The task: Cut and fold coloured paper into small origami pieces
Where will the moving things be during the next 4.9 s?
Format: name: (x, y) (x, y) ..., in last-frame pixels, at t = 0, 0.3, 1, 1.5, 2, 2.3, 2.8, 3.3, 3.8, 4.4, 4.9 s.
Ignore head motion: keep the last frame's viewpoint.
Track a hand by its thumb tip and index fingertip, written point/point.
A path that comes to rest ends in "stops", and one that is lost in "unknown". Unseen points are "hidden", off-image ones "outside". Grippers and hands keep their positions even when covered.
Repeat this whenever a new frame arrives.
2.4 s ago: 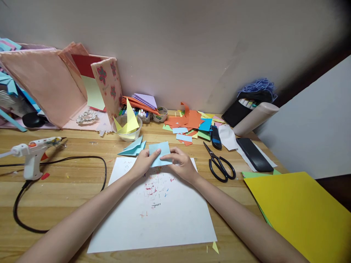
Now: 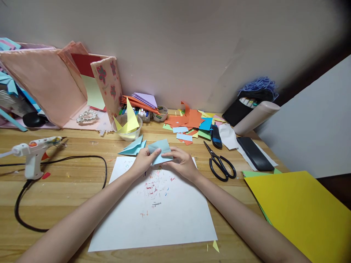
left hand: (162, 150)/(161, 156) (163, 151)/(163, 156) (162, 150)/(159, 156) (165, 153)/(164, 159) (167, 157)/(166, 159) (166, 156)/(165, 158) (166, 156)/(165, 157) (166, 156)/(165, 156) (166, 156)/(165, 157) (165, 154)/(163, 156) (167, 156)/(165, 158)
right hand: (165, 163)/(162, 156) (166, 161)/(163, 158) (167, 160)/(163, 156) (167, 158)/(166, 158) (167, 156)/(169, 156) (170, 153)/(170, 155) (169, 154)/(174, 155) (169, 155)/(172, 157) (169, 154)/(173, 155) (168, 155)/(171, 150) (166, 160)/(165, 160)

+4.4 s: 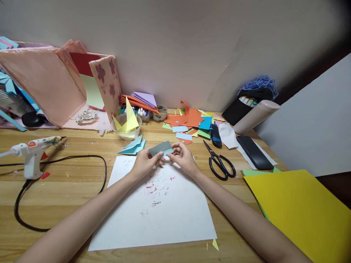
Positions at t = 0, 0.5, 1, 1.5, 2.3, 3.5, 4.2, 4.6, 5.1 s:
light blue origami paper: (161, 150) (164, 152) (162, 149) (161, 148) (164, 151) (166, 151) (166, 156) (165, 160) (163, 161)
left hand: (164, 153)/(163, 155) (166, 155)/(165, 157) (166, 153)/(163, 158) (164, 152)/(161, 156) (167, 159)/(164, 144) (157, 157)/(161, 144) (169, 158)/(169, 157) (165, 154)/(165, 158) (162, 151)/(162, 158)
right hand: (168, 155)/(171, 149) (166, 160)/(164, 159) (169, 155)/(172, 158) (177, 146)/(178, 146) (170, 158)/(168, 160) (170, 156)/(170, 157) (168, 155)/(169, 158) (169, 154)/(169, 153) (171, 156)/(164, 152)

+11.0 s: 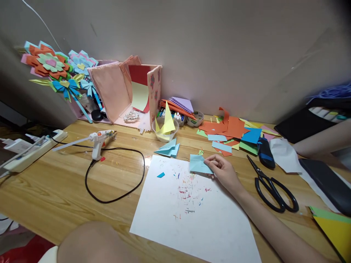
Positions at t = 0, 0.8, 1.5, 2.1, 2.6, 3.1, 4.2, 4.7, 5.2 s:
light blue origami paper: (200, 164) (204, 162) (201, 170) (203, 172) (204, 159) (200, 154) stops
right hand: (206, 161)/(207, 164) (210, 158)/(211, 161) (205, 165)/(206, 167) (208, 160)/(209, 165) (209, 161)/(209, 149) (205, 166)/(200, 164) (205, 165)/(207, 161) (206, 164)/(208, 163) (210, 159)/(211, 154)

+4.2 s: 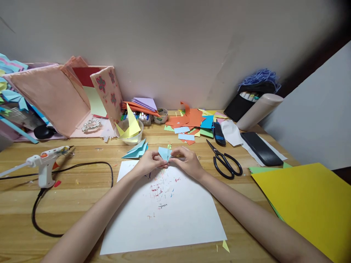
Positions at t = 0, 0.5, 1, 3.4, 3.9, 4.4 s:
left hand: (170, 162)/(167, 161) (171, 163)/(166, 163) (167, 162)/(165, 156) (170, 160)/(166, 157) (169, 161)/(166, 158) (165, 154)/(163, 150)
right hand: (171, 160)/(171, 156) (171, 159)/(172, 157) (173, 154)/(174, 149) unknown

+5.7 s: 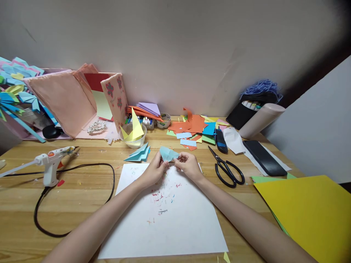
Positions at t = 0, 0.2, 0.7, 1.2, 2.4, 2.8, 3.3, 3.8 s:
light blue origami paper: (168, 154) (168, 155) (167, 165) (169, 162) (168, 162) (170, 159) (165, 159) (166, 158)
left hand: (170, 160)/(170, 160) (169, 161)/(170, 157) (166, 157)/(164, 163) (171, 161)/(166, 168) (167, 156)/(164, 165) (167, 156)/(169, 158) (170, 160)/(168, 168) (169, 160)/(170, 164)
right hand: (172, 160)/(178, 162) (178, 152)/(177, 154) (170, 161)/(173, 165) (173, 158)/(172, 162) (173, 159)/(171, 155) (174, 159)/(173, 159) (174, 162)/(171, 165) (172, 164)/(166, 165)

